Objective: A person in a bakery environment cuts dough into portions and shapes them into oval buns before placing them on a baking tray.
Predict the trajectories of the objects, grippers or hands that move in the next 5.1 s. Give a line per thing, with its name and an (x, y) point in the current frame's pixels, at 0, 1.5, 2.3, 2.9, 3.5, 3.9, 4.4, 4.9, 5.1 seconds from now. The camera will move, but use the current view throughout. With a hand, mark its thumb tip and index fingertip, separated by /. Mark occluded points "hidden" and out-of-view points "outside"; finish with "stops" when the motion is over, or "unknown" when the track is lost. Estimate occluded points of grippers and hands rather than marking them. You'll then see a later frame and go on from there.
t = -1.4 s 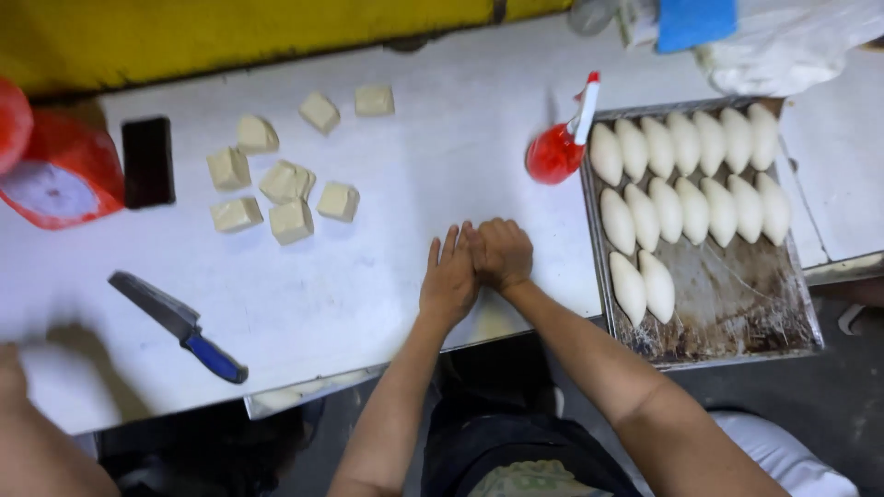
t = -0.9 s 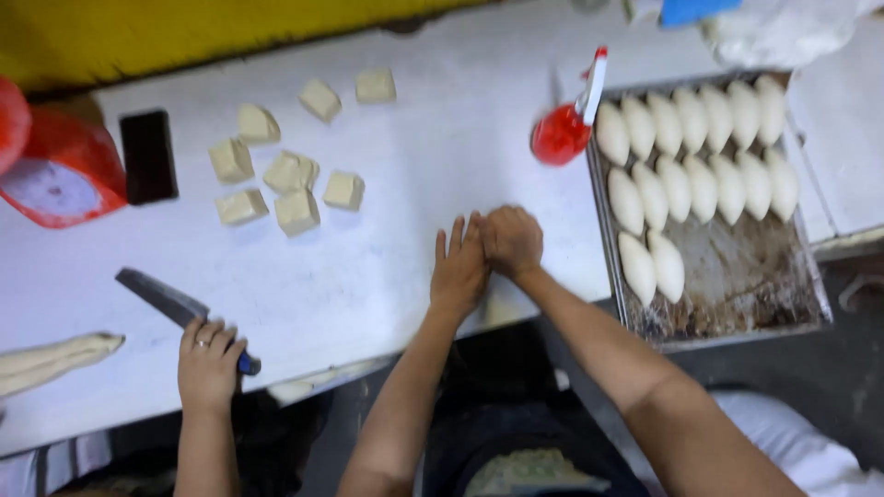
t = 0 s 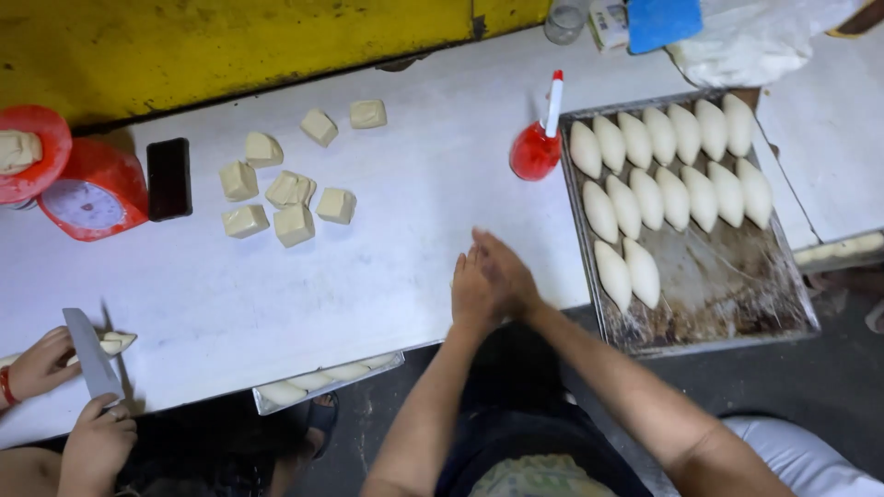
oval dough bun: hidden (465, 287) (655, 256) (661, 262) stops
pale dough piece: (336, 204) (336, 204) (336, 204) (339, 203) (460, 277) (470, 282) (416, 284) (430, 286) (446, 259)
left hand: (509, 277)/(491, 247) (433, 208)/(430, 193) (647, 283)/(653, 248) (352, 214)/(327, 205) (455, 284)/(453, 259) (443, 275)/(465, 271) (374, 256)/(397, 270) (388, 246)/(416, 270) (420, 259)/(431, 268)
right hand: (482, 259)/(476, 234) (473, 307)/(461, 276) (649, 265)/(659, 242) (438, 351)/(435, 334) (464, 269)/(461, 260) (472, 298)/(464, 259) (414, 303)/(414, 283) (439, 278)/(444, 296) (461, 278)/(458, 270)

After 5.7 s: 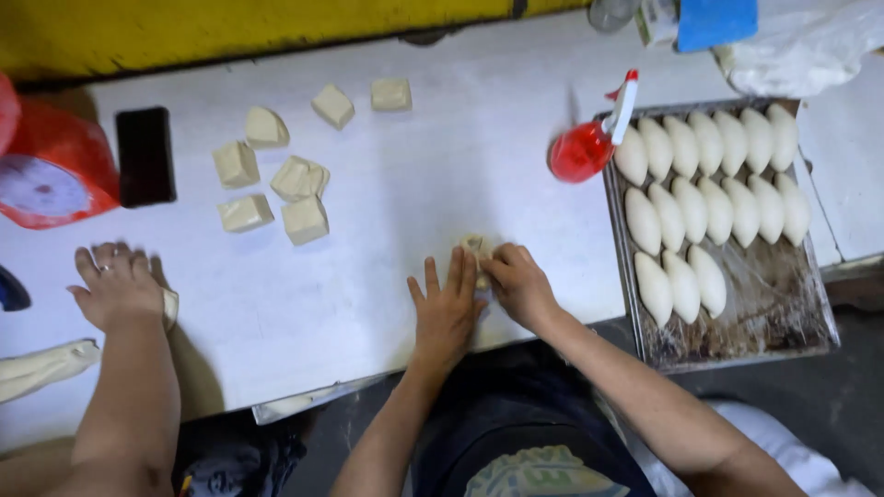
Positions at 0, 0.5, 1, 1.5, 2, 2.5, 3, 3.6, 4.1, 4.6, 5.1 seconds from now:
left hand: (481, 304)/(469, 255) (469, 247)/(466, 242) (468, 256)/(463, 254) (459, 271)/(462, 250) (461, 287)/(458, 255) (458, 282)/(459, 244) (467, 278)/(462, 258) (471, 281)/(466, 248) (487, 281)/(472, 243) (481, 276)/(475, 240) (479, 277)/(476, 237)
right hand: (490, 273)/(484, 269) (483, 255)/(477, 235) (479, 214)/(473, 242) (453, 225)/(471, 242) (456, 231)/(469, 245) (462, 234)/(475, 242) (471, 234)/(484, 250) (469, 238)/(487, 253) (461, 231)/(477, 252) (472, 231)/(483, 243) (471, 235)/(488, 247)

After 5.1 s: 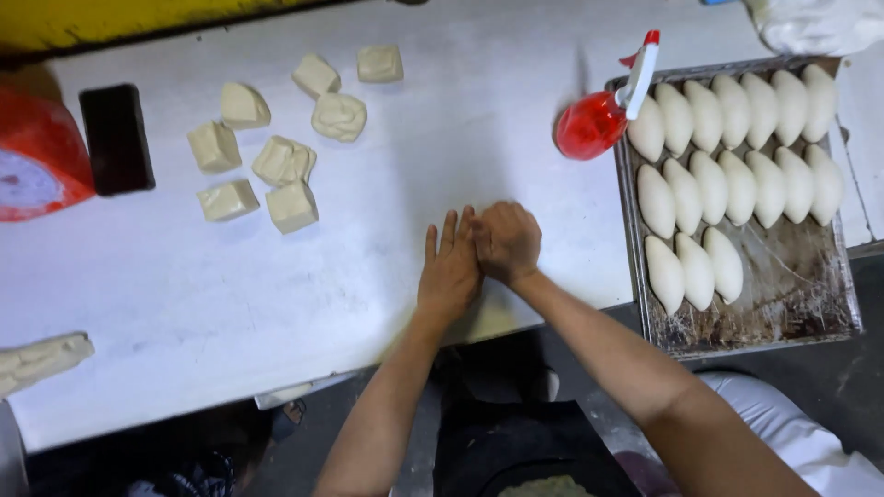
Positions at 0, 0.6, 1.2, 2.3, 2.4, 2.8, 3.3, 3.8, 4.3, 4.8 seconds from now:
pale dough piece: hidden hidden (523, 250) (487, 254) (483, 255) (557, 304) (746, 267) (750, 260) (744, 265) (744, 265)
pale dough piece: (291, 207) (291, 207) (291, 207) (291, 207) (291, 207) (291, 207) (291, 207) (291, 207) (376, 225) (434, 274)
left hand: (479, 263)/(475, 221) (485, 268)/(479, 229) (525, 271)/(514, 232) (497, 240)/(495, 221) (455, 227)/(459, 206) (471, 249)/(475, 238) (725, 284)/(730, 253) (511, 234)/(500, 210) (379, 227)/(354, 222) (387, 239)/(420, 257)
right hand: (469, 220)/(488, 232) (478, 226)/(493, 235) (545, 248)/(519, 207) (502, 233)/(481, 212) (495, 254)/(486, 215) (567, 338)/(561, 287) (768, 265)/(757, 236) (775, 256)/(802, 228) (445, 302)/(456, 241) (432, 308)/(435, 261)

